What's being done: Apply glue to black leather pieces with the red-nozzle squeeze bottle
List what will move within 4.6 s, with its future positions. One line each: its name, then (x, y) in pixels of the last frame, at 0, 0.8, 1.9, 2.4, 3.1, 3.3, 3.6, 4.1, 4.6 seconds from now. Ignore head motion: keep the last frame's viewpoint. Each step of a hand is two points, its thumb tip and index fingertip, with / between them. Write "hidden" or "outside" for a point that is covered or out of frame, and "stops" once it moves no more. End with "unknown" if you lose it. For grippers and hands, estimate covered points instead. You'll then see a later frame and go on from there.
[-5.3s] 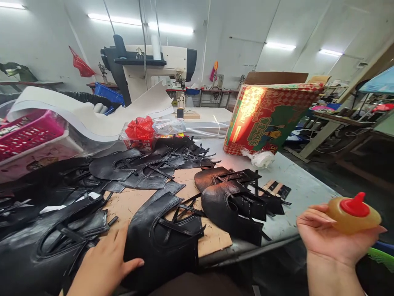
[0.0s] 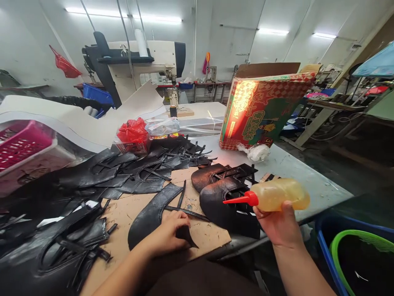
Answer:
red-nozzle glue squeeze bottle: (276, 196) (257, 194) (299, 203) (297, 199) (302, 201) (302, 201) (294, 202) (246, 211) (242, 210)
black leather shoe upper with straps: (149, 222) (145, 225) (147, 230) (146, 230) (146, 230) (146, 229) (146, 227) (149, 227) (149, 227)
left hand: (186, 245)/(191, 234) (186, 229)/(187, 233) (191, 229)/(193, 226) (191, 230)/(189, 231) (191, 229)/(189, 229) (191, 229)/(189, 232) (191, 228)/(188, 233) (190, 224)/(191, 224) (189, 223)/(189, 224)
right hand: (289, 203)/(275, 183) (269, 196)/(257, 187) (323, 210)/(289, 194) (316, 199)/(286, 189) (325, 202)/(291, 193) (326, 202)/(290, 193) (312, 210)/(284, 193) (240, 219)/(241, 204) (237, 217)/(240, 205)

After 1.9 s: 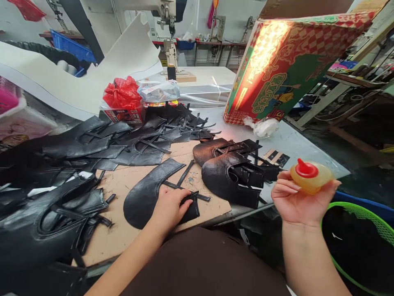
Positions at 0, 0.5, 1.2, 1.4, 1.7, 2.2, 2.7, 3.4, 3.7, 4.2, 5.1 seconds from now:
red-nozzle glue squeeze bottle: (311, 177) (308, 173) (312, 175) (311, 174) (306, 176) (252, 184) (247, 183) (245, 187) (262, 178) (234, 147) (204, 139)
black leather shoe upper with straps: (145, 200) (143, 200) (143, 200) (143, 199) (143, 197) (147, 197) (147, 198) (147, 198) (146, 200) (159, 208) (157, 206)
left hand: (190, 200)/(191, 197) (190, 200)/(188, 201) (190, 199)/(187, 200) (190, 200)/(187, 202) (190, 199)/(187, 203) (191, 196)/(191, 196) (190, 195)/(189, 195) (189, 193)/(188, 193) (182, 187)/(184, 185) (170, 171)/(168, 166) (169, 164)/(168, 164)
right hand: (342, 183)/(299, 168) (334, 173)/(296, 163) (340, 176)/(300, 167) (341, 176)/(298, 167) (331, 183)/(293, 166) (246, 191)/(246, 177) (242, 189)/(245, 178) (246, 196)/(241, 181) (270, 183)/(261, 166) (238, 149)/(232, 138) (198, 145)/(206, 132)

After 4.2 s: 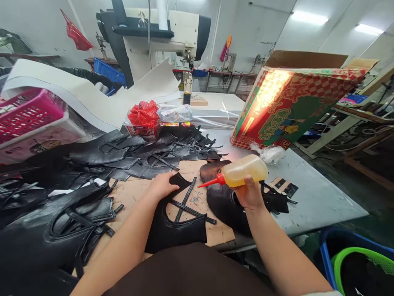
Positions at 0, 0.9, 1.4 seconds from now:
red-nozzle glue squeeze bottle: (242, 172) (214, 161) (225, 167)
right hand: (246, 175)/(240, 163) (209, 166)/(216, 155) (218, 174)/(225, 158)

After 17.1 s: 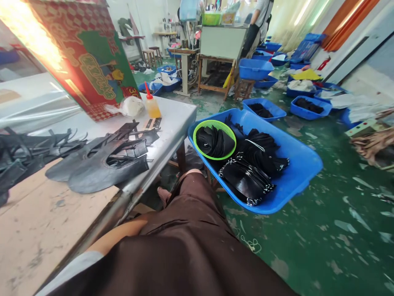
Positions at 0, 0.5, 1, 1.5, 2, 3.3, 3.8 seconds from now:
red-nozzle glue squeeze bottle: (153, 107) (153, 107) (153, 107) (153, 107) (153, 107) (148, 109) (171, 105)

